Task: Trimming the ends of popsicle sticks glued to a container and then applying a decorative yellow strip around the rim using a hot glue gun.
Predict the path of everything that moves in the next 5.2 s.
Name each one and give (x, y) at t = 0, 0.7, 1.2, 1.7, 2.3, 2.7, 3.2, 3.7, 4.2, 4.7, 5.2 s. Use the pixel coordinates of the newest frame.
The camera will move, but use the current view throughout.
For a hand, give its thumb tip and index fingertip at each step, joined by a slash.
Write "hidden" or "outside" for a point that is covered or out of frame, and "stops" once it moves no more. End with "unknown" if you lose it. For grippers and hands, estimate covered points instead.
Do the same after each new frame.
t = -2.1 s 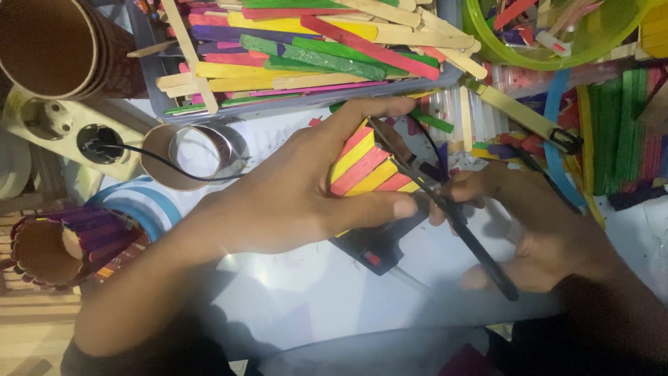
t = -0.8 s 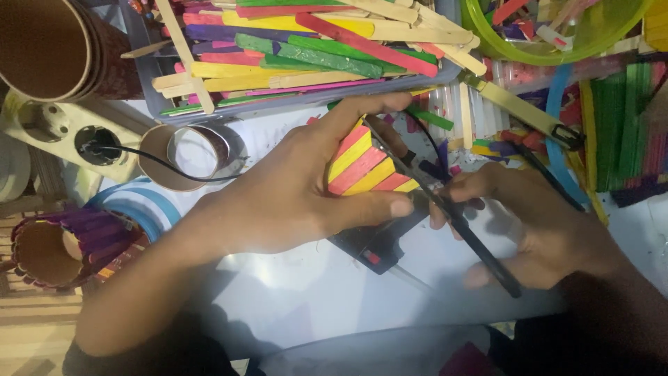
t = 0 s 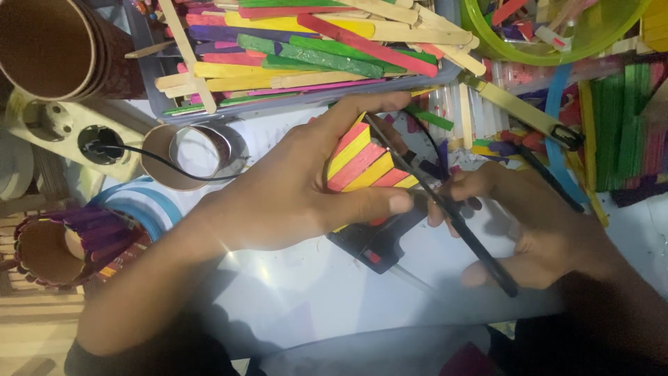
paper cup with red and yellow sticks: (367, 164) (365, 158) (363, 156) (363, 156) (361, 157) (362, 156) (372, 165) (377, 170) (381, 174) (385, 173) (378, 163)
black-handled scissors: (440, 203) (438, 198) (436, 195) (435, 195) (433, 193) (433, 191) (441, 199) (441, 200) (444, 198) stops
left hand: (404, 203)/(410, 97) (404, 197)/(400, 88) (402, 193)/(400, 84) (403, 193)/(401, 85) (403, 194)/(400, 87) (401, 197)/(400, 83) (413, 202)/(416, 92) (415, 204)/(417, 106) (407, 181)/(416, 106) (409, 182)/(421, 109) (411, 184)/(410, 99)
right hand: (461, 287)/(456, 203) (459, 285)/(450, 200) (455, 279)/(449, 194) (453, 276)/(447, 195) (451, 273)/(447, 192) (443, 264)/(449, 193) (442, 282)/(447, 202) (444, 285)/(446, 202) (449, 284)/(452, 199) (453, 285)/(461, 197) (450, 280)/(459, 190)

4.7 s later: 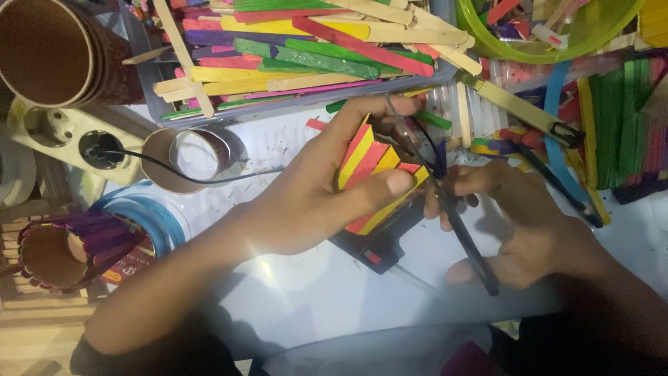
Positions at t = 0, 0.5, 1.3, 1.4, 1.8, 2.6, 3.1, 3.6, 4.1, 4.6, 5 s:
paper cup with red and yellow sticks: (380, 173) (372, 164) (369, 166) (369, 166) (369, 164) (369, 164) (371, 168) (363, 158) (364, 145) (431, 182) (443, 178)
black-handled scissors: (443, 196) (442, 197) (440, 196) (440, 196) (440, 194) (438, 191) (475, 200) (487, 141) (468, 118) (495, 116) (495, 116)
left hand: (403, 182)/(415, 109) (405, 184)/(403, 99) (402, 190)/(400, 100) (402, 189)/(400, 100) (403, 186)/(400, 100) (402, 186)/(401, 97) (402, 182)/(405, 96) (374, 170)/(352, 123) (371, 166)/(336, 126) (393, 217)/(412, 78) (368, 260)/(435, 117)
right hand: (451, 284)/(458, 196) (449, 279)/(456, 189) (446, 277)/(453, 189) (446, 277)/(454, 188) (448, 278)/(453, 186) (444, 272)/(450, 187) (457, 274)/(458, 229) (508, 198)/(520, 145) (524, 142)/(493, 130) (444, 222)/(463, 109) (485, 203)/(465, 109)

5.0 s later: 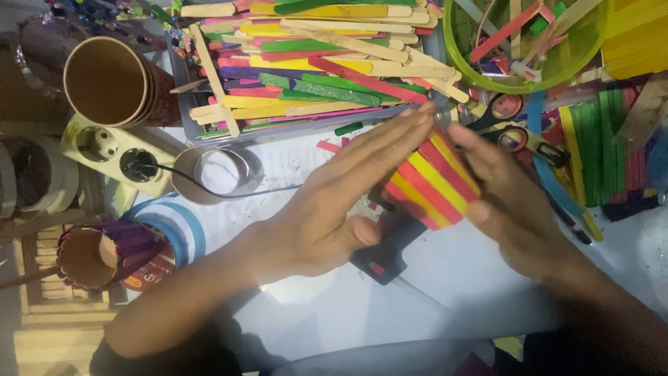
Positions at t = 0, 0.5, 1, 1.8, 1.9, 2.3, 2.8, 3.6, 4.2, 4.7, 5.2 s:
paper cup with red and yellow sticks: (430, 182) (435, 184) (432, 183) (428, 175) (428, 176) (431, 179) (417, 185) (416, 196) (422, 192) (429, 186) (331, 134)
left hand: (364, 235)/(420, 130) (414, 215)/(434, 155) (409, 210)/(420, 127) (422, 198)/(446, 181) (425, 194)/(451, 184) (423, 239)/(429, 143) (424, 214)/(425, 145) (418, 234)/(437, 158) (427, 230)/(446, 177) (434, 219)/(428, 172) (296, 148)/(276, 17)
right hand: (469, 206)/(452, 129) (431, 211)/(452, 149) (431, 223)/(448, 155) (446, 205)/(451, 196) (446, 202)/(451, 196) (432, 208)/(439, 206) (435, 212)/(464, 171) (438, 225)/(468, 189) (456, 218)/(471, 194) (431, 214)/(457, 214) (484, 146)/(498, 123)

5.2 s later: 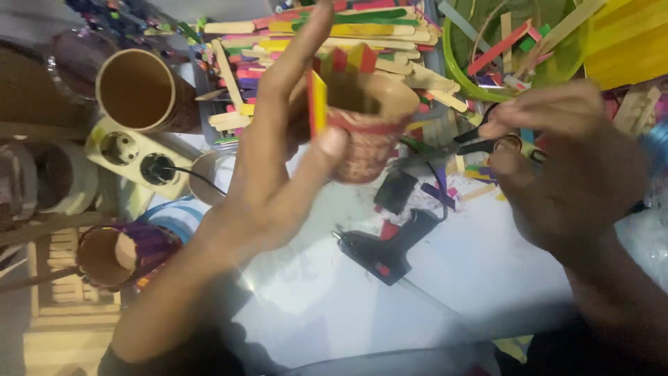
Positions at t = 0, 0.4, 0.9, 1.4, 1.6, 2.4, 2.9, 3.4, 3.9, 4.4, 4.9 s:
paper cup with red and yellow sticks: (362, 123) (408, 167) (398, 201) (394, 204) (395, 207) (401, 195) (392, 195) (373, 186) (352, 172) (352, 154) (342, 150)
red popsicle stick: (384, 84) (384, 84) (384, 84) (384, 84) (384, 84) (384, 84) (384, 84) (377, 88) (440, 75) (475, 175) (441, 172)
left hand: (333, 134)/(318, 23) (367, 155)/(407, 107) (396, 196)/(395, 182) (402, 223)/(404, 203) (400, 210)/(396, 204) (405, 224)/(410, 207) (392, 227)/(376, 216) (374, 231)/(381, 207) (357, 206)/(355, 175) (363, 188)/(351, 163) (355, 175)/(339, 159)
right hand: (493, 142)/(506, 120) (407, 203)/(451, 132) (398, 237)/(420, 175) (414, 222)/(409, 188) (416, 214)/(411, 187) (414, 222)/(423, 190) (389, 237)/(401, 219) (409, 125)/(402, 86) (476, 122)/(473, 103) (497, 200)/(495, 189) (461, 206)/(441, 183)

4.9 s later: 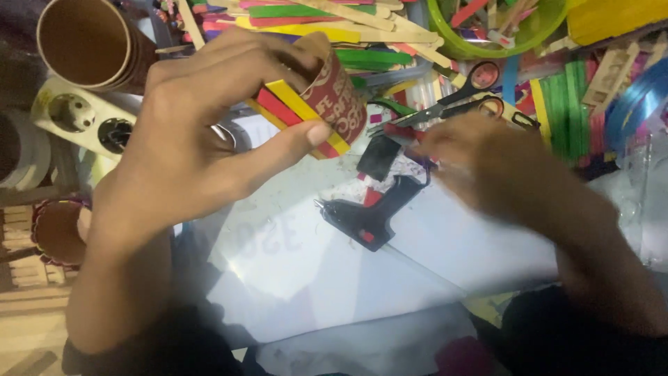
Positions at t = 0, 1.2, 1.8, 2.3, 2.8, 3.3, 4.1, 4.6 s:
paper cup with red and yellow sticks: (316, 98) (351, 105) (362, 117) (359, 121) (360, 120) (361, 119) (355, 117) (349, 113)
black hot glue gun: (368, 217) (486, 167) (462, 173) (465, 172) (466, 169) (467, 169) (477, 163) (484, 160)
left hand: (331, 125)/(313, 109) (353, 155)/(350, 111) (356, 166)/(358, 146) (360, 170)/(359, 161) (360, 170)/(358, 164) (360, 168)/(361, 160) (356, 169)/(365, 153) (349, 162)/(361, 140)
right hand: (437, 172)/(418, 150) (448, 170)/(437, 158) (437, 190)/(428, 150) (439, 185)/(434, 149) (437, 185)/(435, 156) (437, 188)/(439, 156) (443, 181)/(450, 145) (449, 176)/(457, 149)

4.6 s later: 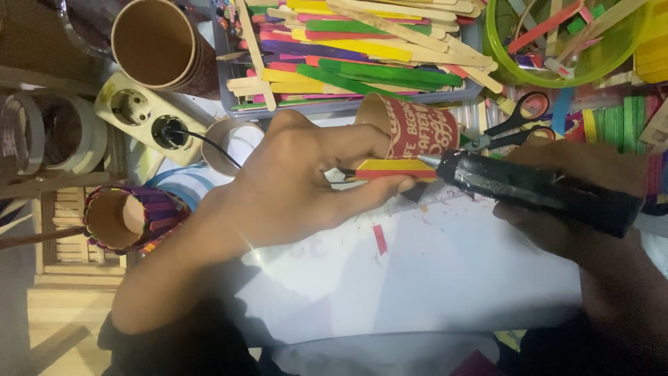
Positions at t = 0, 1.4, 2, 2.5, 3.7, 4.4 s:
paper cup with red and yellow sticks: (408, 135) (403, 127) (407, 130) (402, 126) (401, 124) (368, 69)
black hot glue gun: (535, 190) (561, 174) (552, 179) (557, 176) (559, 176) (463, 206)
left hand: (403, 184)/(416, 162) (400, 180)/(402, 151) (404, 181)/(409, 154) (398, 178)/(400, 149) (397, 177)/(401, 143) (360, 138)/(338, 103)
right hand: (495, 203)/(506, 176) (510, 194)/(544, 196) (506, 197)/(517, 170) (503, 197)/(530, 195) (512, 194)/(526, 160) (461, 229)/(433, 192)

